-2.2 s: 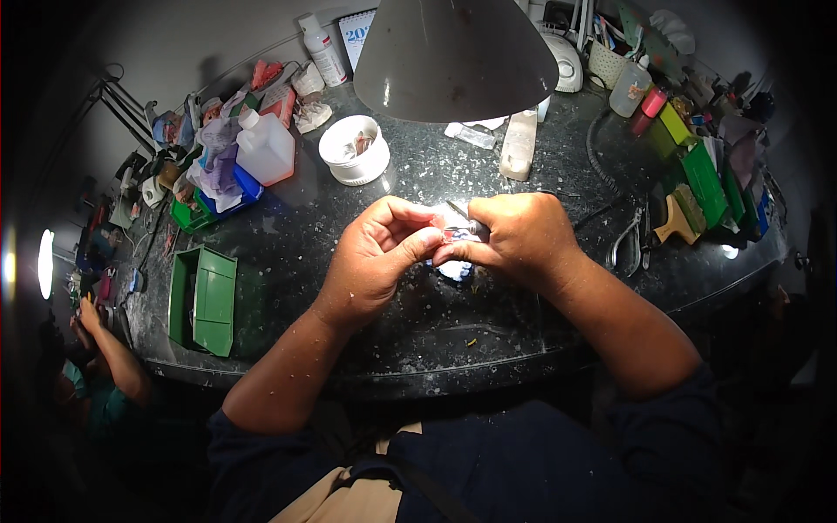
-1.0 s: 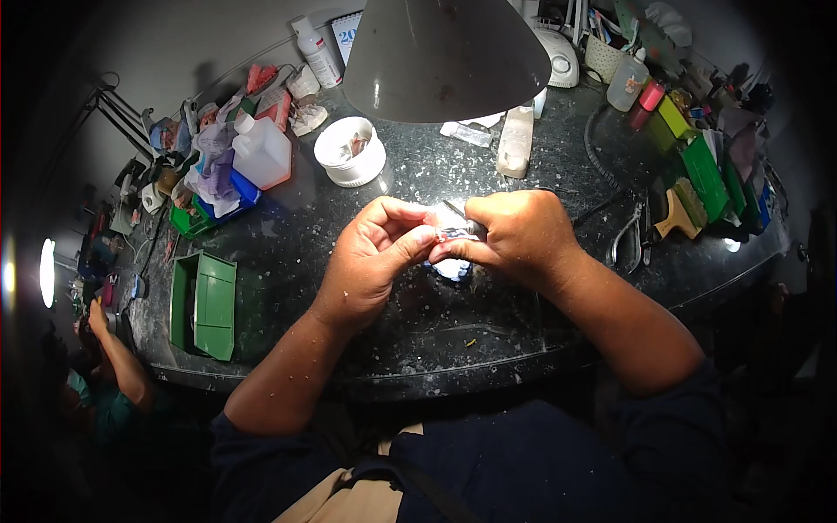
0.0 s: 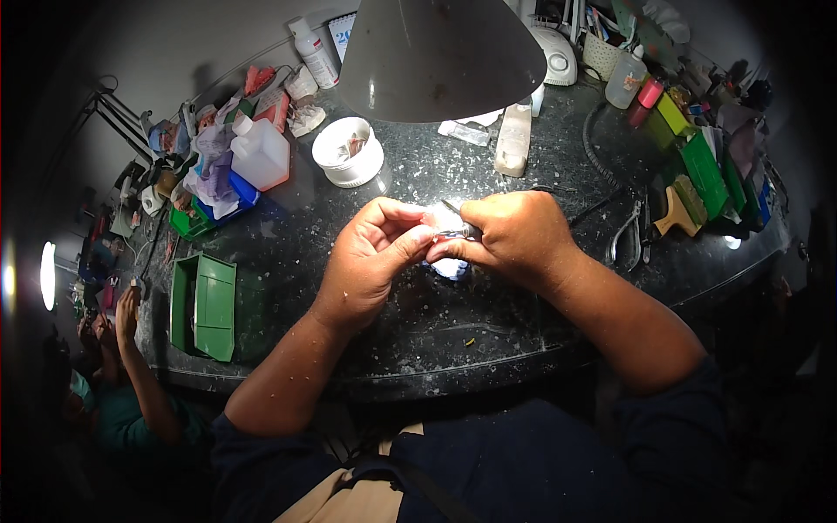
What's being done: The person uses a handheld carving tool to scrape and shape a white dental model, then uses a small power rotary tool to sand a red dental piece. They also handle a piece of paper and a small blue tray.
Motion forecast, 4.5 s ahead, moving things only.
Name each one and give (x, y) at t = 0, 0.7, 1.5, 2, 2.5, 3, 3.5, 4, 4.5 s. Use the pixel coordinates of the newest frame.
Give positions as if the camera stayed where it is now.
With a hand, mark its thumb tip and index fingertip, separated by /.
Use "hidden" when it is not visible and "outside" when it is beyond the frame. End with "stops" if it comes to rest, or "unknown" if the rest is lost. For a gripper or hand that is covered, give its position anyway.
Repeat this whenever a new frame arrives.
gray rotary handpiece: (472, 231) (471, 232) (480, 224) (486, 218) (486, 215) (485, 234) (487, 227) (478, 223) (478, 228)
right hand: (435, 253)/(483, 230) (434, 256)/(483, 229) (446, 234)/(461, 213) (459, 226)/(459, 210) (461, 226)/(459, 206) (454, 240)/(447, 216) (458, 240)/(455, 219) (439, 247)/(489, 221) (441, 245)/(486, 224)

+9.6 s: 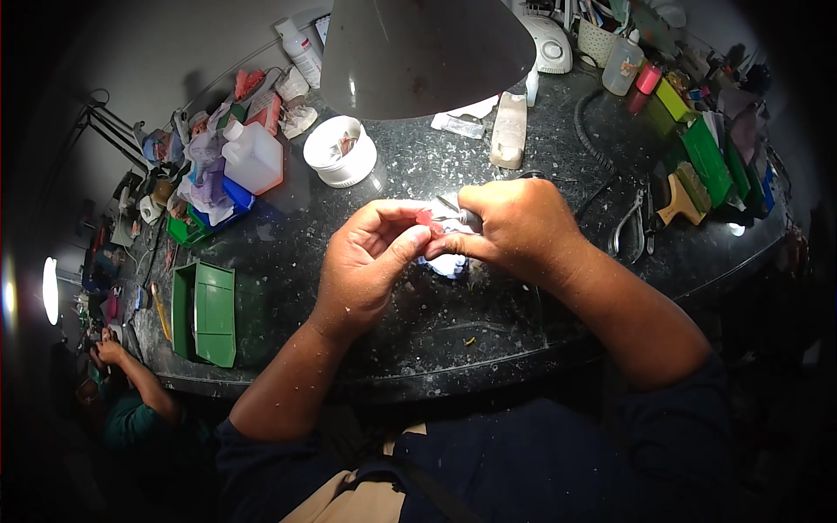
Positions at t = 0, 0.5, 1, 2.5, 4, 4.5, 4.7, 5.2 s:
gray rotary handpiece: (471, 222) (472, 226) (468, 227) (474, 233) (489, 209) (480, 222) stops
left hand: (420, 230)/(423, 209) (420, 227)/(429, 208) (419, 228)/(426, 205) (413, 215)/(419, 200) (417, 230)/(407, 193) (431, 250)/(422, 221) stops
right hand: (435, 245)/(477, 214) (434, 250)/(477, 218) (432, 250)/(476, 221) (443, 241)/(436, 211) (453, 220)/(459, 205) (445, 234)/(450, 215) (454, 233)/(455, 212) (452, 237)/(456, 215)

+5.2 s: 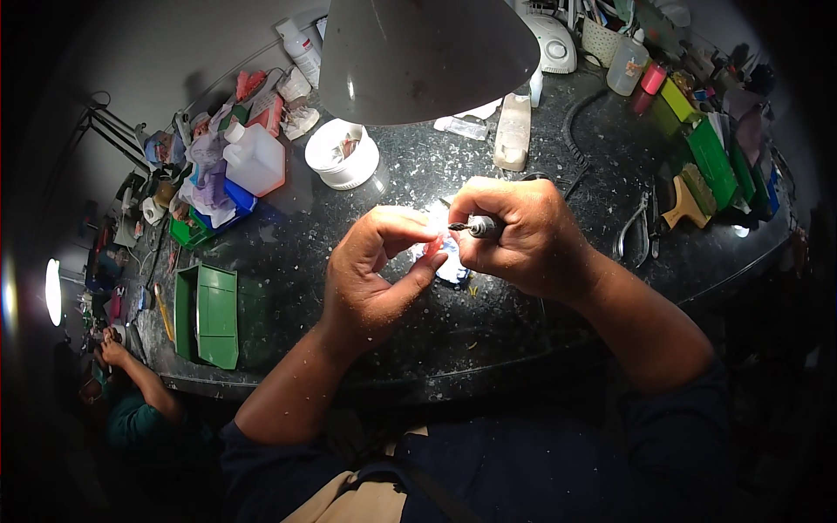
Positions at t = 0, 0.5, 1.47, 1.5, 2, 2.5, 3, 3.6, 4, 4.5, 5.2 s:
small pink-red denture piece: (437, 243) (437, 242) (435, 229) (436, 230) (433, 234) (432, 231) (423, 227) (427, 236) stops
left hand: (436, 257)/(427, 229) (436, 255)/(421, 225) (417, 227)/(426, 222) (416, 227)/(426, 223) (409, 219)/(423, 229) (411, 223)/(422, 228) (422, 241)/(415, 206) (424, 251)/(417, 221) (422, 249)/(416, 222) (425, 251)/(417, 223) (429, 248)/(427, 209)
right hand: (454, 241)/(459, 219) (453, 250)/(461, 226) (456, 230)/(456, 213) (457, 229)/(456, 213) (458, 233)/(455, 216) (462, 224)/(462, 215) (447, 243)/(470, 217) (441, 251)/(485, 221) (440, 252)/(487, 222) (442, 257)/(489, 223) (450, 235)/(455, 220)

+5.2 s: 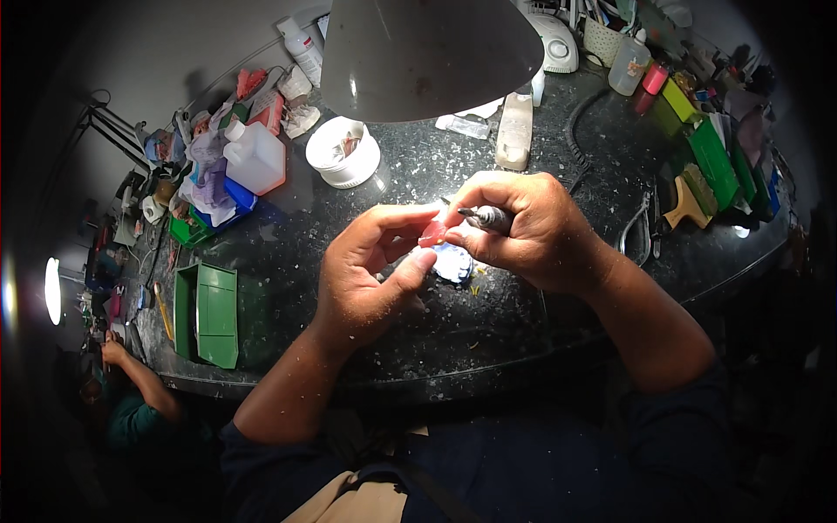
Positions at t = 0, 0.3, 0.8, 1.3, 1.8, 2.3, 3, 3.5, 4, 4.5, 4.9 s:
gray rotary handpiece: (489, 217) (487, 220) (488, 223) (490, 231) (493, 232) (491, 238) (490, 252) (490, 226) (491, 224) (493, 231) (481, 226)
left hand: (430, 247)/(428, 208) (426, 243)/(426, 223) (419, 236)/(414, 221) (419, 240)/(417, 223) (415, 237)/(415, 220) (420, 245)/(419, 219) (412, 246)/(419, 230) (413, 234)/(420, 209) (424, 239)/(415, 222) (418, 241)/(418, 192) (421, 246)/(426, 205)
right hand: (452, 234)/(457, 219) (450, 234)/(456, 209) (442, 249)/(449, 210) (441, 254)/(446, 217) (444, 257)/(448, 216) (457, 249)/(459, 218) (455, 257)/(454, 231) (454, 238)/(442, 205) (455, 240)/(448, 204) (449, 243)/(448, 204) (441, 251)/(489, 220)

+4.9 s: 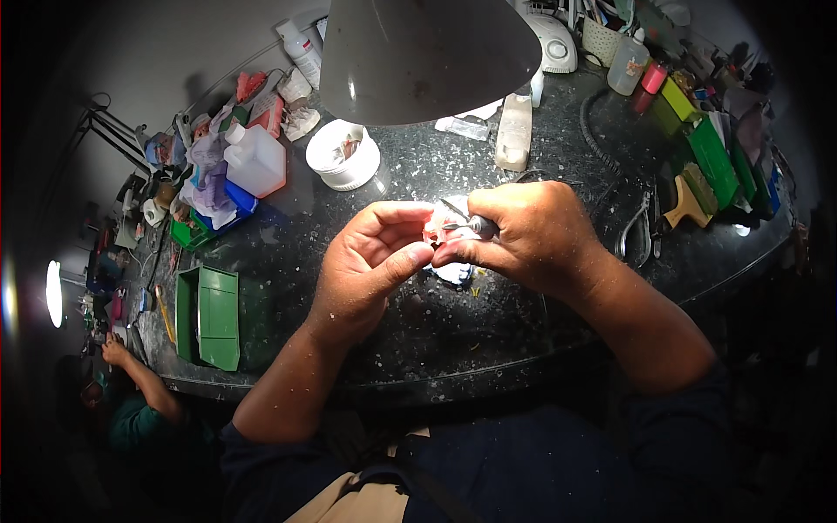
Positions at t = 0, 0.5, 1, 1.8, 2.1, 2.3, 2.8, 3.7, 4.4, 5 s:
left hand: (422, 247)/(426, 207) (425, 247)/(428, 209) (428, 247)/(428, 211) (427, 244)/(421, 209) (426, 243)/(422, 209) (425, 242)/(419, 207) (427, 242)/(419, 209) (425, 241)/(414, 207) (425, 252)/(407, 209) (428, 251)/(402, 211)
right hand: (442, 253)/(489, 221) (442, 248)/(482, 226) (442, 247)/(483, 226) (441, 246)/(485, 225) (442, 246)/(485, 225) (442, 244)/(484, 225) (444, 243)/(484, 222) (445, 243)/(485, 222) (449, 240)/(452, 219) (452, 243)/(452, 223)

